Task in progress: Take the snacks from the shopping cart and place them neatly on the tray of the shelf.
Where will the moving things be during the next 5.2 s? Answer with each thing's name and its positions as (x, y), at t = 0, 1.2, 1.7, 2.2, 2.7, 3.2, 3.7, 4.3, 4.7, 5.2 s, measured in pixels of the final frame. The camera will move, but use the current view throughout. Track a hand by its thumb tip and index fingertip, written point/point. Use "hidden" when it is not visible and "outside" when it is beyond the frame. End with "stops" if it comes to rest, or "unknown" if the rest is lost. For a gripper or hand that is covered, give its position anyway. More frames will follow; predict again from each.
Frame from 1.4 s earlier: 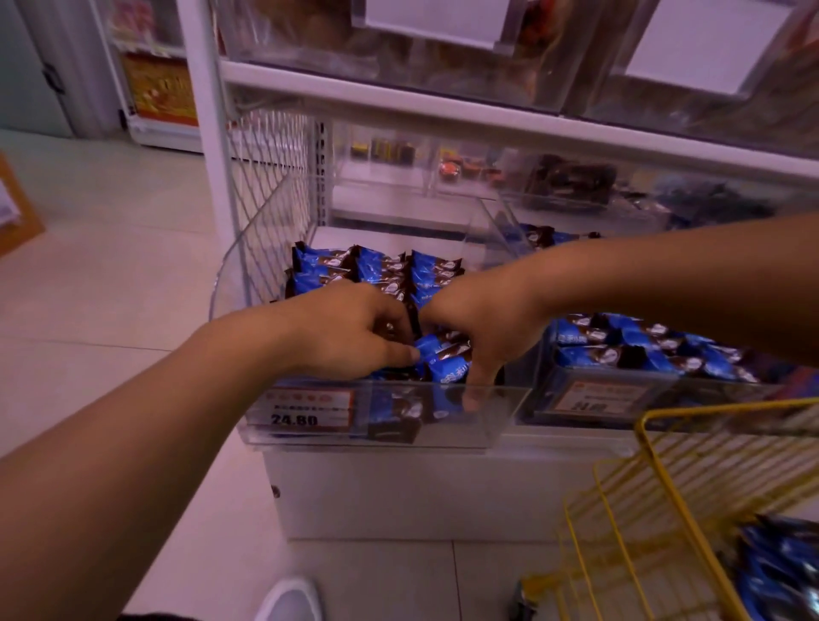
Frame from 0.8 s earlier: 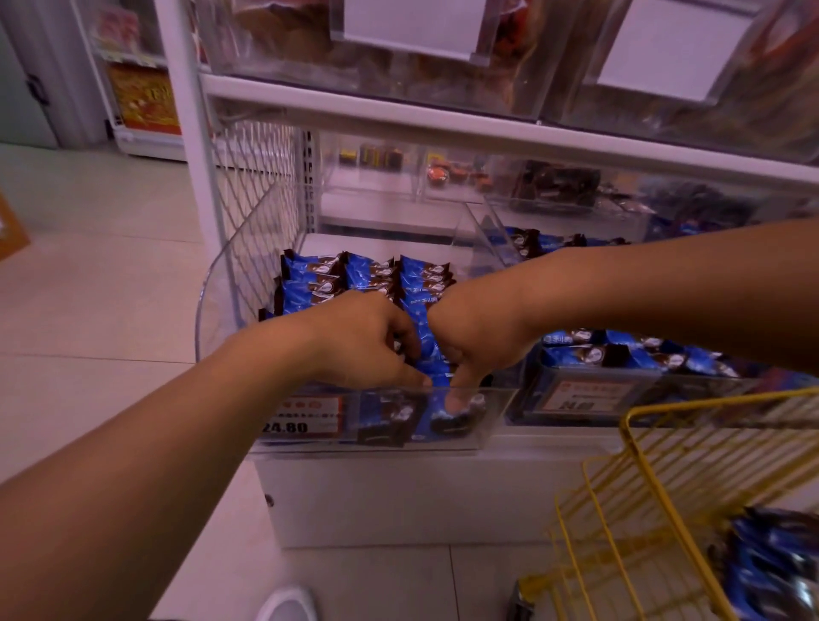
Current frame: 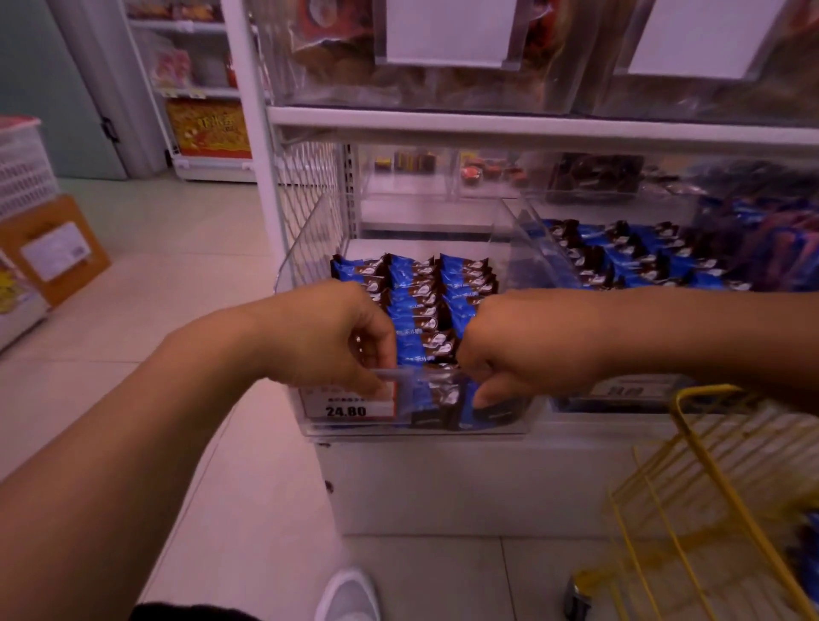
clear plastic tray: (412, 330) (394, 327) stops
bunch of blue and brown snack packets: hidden outside outside outside outside outside outside outside outside (773, 435)
left hand: (398, 401)/(390, 382) outside outside outside/(772, 580) outside/(802, 379) (809, 360)/outside outside outside outside (678, 462)/(704, 439)
right hand: (471, 403)/(500, 382) outside outside outside outside outside outside outside outside (688, 478)/(602, 339)

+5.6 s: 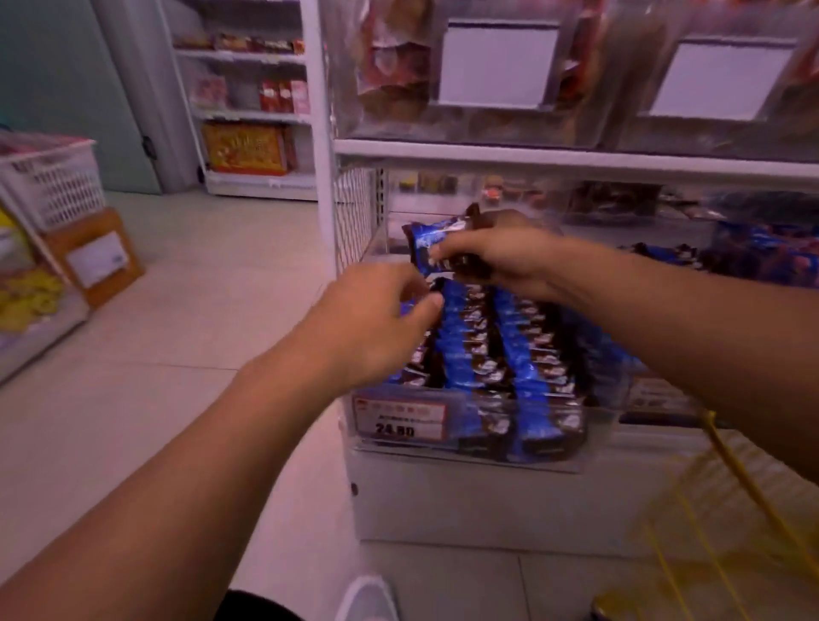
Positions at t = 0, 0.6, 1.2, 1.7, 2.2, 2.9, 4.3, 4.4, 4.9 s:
bunch of blue and brown snack packets: (445, 247) (411, 270) stops
bunch of blue and brown snack packets: outside outside outside outside outside outside (787, 405) (783, 403) (775, 405)
left hand: (441, 288)/(429, 291) (448, 365)/(436, 374) outside outside outside outside (777, 385)/(807, 339) (765, 398)/(753, 361) outside/(793, 364)
right hand: (426, 261)/(436, 246) (395, 298)/(415, 260) outside outside outside outside outside outside outside

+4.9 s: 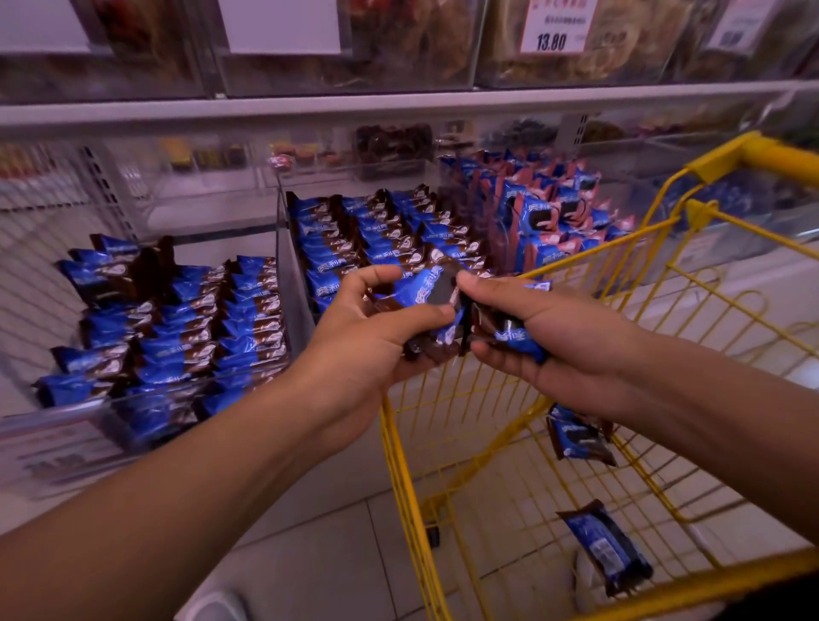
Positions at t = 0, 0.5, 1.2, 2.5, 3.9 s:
bunch of blue and brown snack packets: (454, 311) (453, 299) (442, 298) (50, 266) (65, 290)
left hand: (452, 306)/(415, 277) (441, 333)/(423, 275) (410, 283)/(424, 267) (43, 229)/(49, 247) (111, 335)/(95, 270)
right hand: (464, 282)/(455, 293) (489, 292)/(472, 253) (473, 306)/(467, 260) (84, 304)/(132, 261) (67, 172)/(112, 237)

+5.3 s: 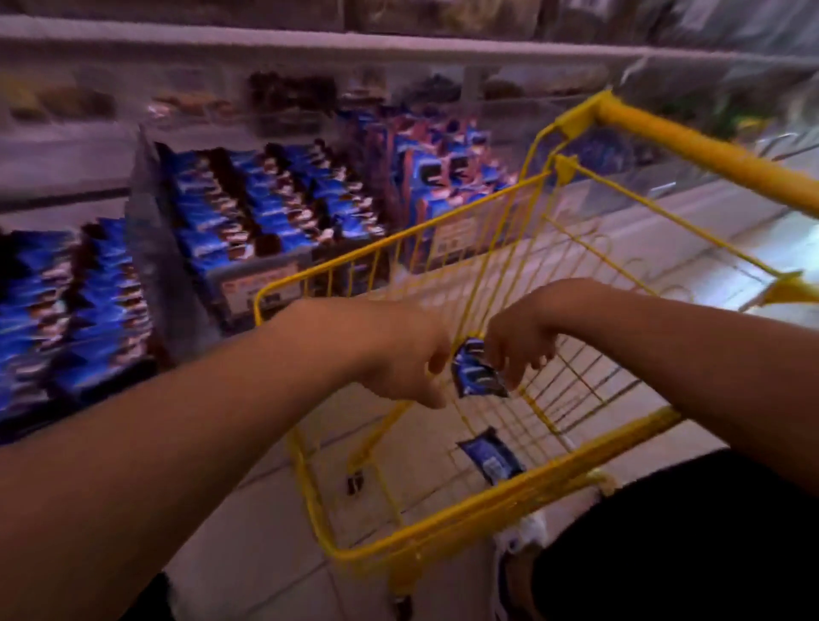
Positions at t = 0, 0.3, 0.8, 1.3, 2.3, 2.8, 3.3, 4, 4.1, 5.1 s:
bunch of blue and brown snack packets: (477, 369) (477, 369) (476, 362) (436, 351) (385, 241) (361, 238) (356, 246) (344, 289) (349, 297) (207, 186)
left hand: (447, 400)/(430, 370) (517, 426)/(467, 409) (452, 433)/(443, 419) (401, 351)/(387, 313) (346, 188)/(390, 251) (322, 246)/(385, 238) (332, 271)/(382, 239) (345, 322)/(379, 313) (343, 327)/(381, 315) outside/(175, 113)
right hand: (511, 393)/(510, 372) (492, 359)/(493, 357) (495, 391)/(502, 374) (479, 394)/(462, 352) (355, 286)/(370, 177) (372, 259)/(361, 217) (386, 269)/(373, 183) (366, 339)/(334, 212) (365, 352)/(328, 225) (147, 256)/(159, 116)

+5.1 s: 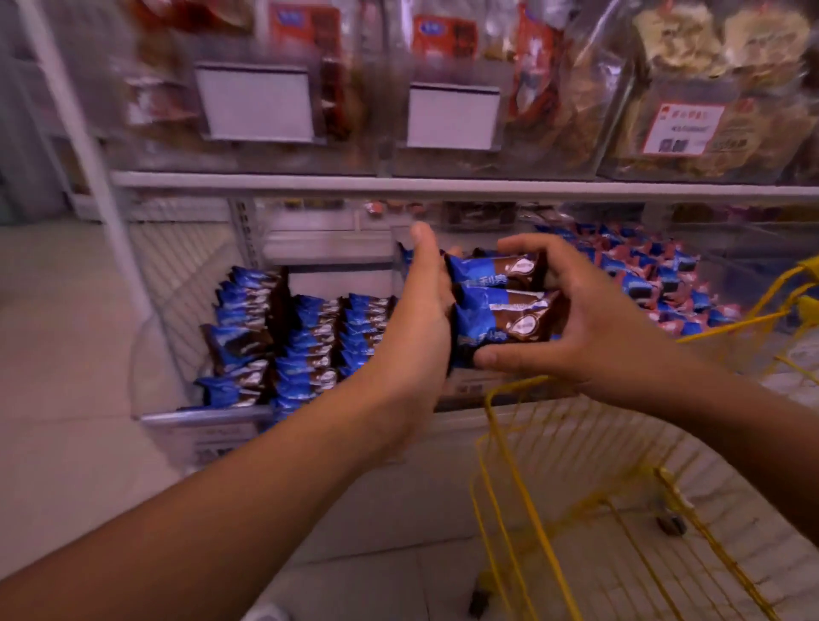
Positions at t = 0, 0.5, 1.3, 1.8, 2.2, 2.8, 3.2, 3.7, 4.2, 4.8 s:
bunch of blue and brown snack packets: (502, 305) (247, 314) (296, 352) (233, 355) (238, 359) (240, 350) (227, 346) stops
left hand: (433, 218)/(543, 269) (191, 279)/(206, 270) (223, 324)/(244, 303) (214, 328)/(222, 302) (242, 396)/(238, 341) (220, 381)/(244, 311) (201, 361)/(225, 314) (210, 362)/(212, 342) (216, 369)/(213, 354) (274, 341)/(246, 311)
right hand: (483, 365)/(491, 255) (218, 347)/(260, 314) (286, 384)/(304, 330) (209, 385)/(249, 323) (254, 377)/(258, 343) (248, 289)/(239, 310) (256, 329)/(260, 337) (245, 334)/(243, 330) (275, 255)/(280, 283) (258, 213)/(251, 259)

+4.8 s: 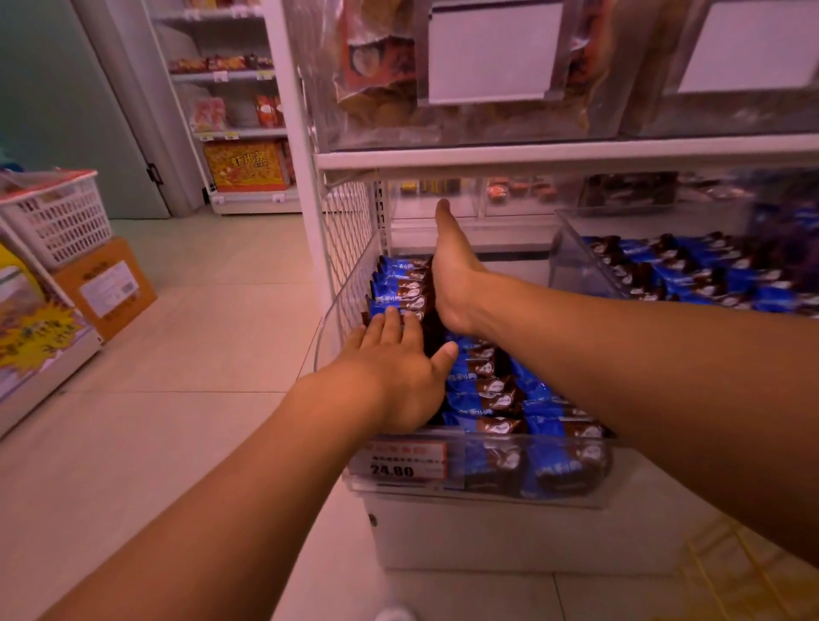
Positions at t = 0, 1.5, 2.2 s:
clear plastic tray: (476, 387) (474, 340) (474, 354)
bunch of blue and brown snack packets: (399, 348) (414, 331) (414, 331)
left hand: (450, 344)/(409, 307) (424, 383)/(444, 380) (452, 416)/(452, 394)
right hand: (432, 196)/(408, 249) (508, 397)/(522, 389) (520, 449)/(507, 358)

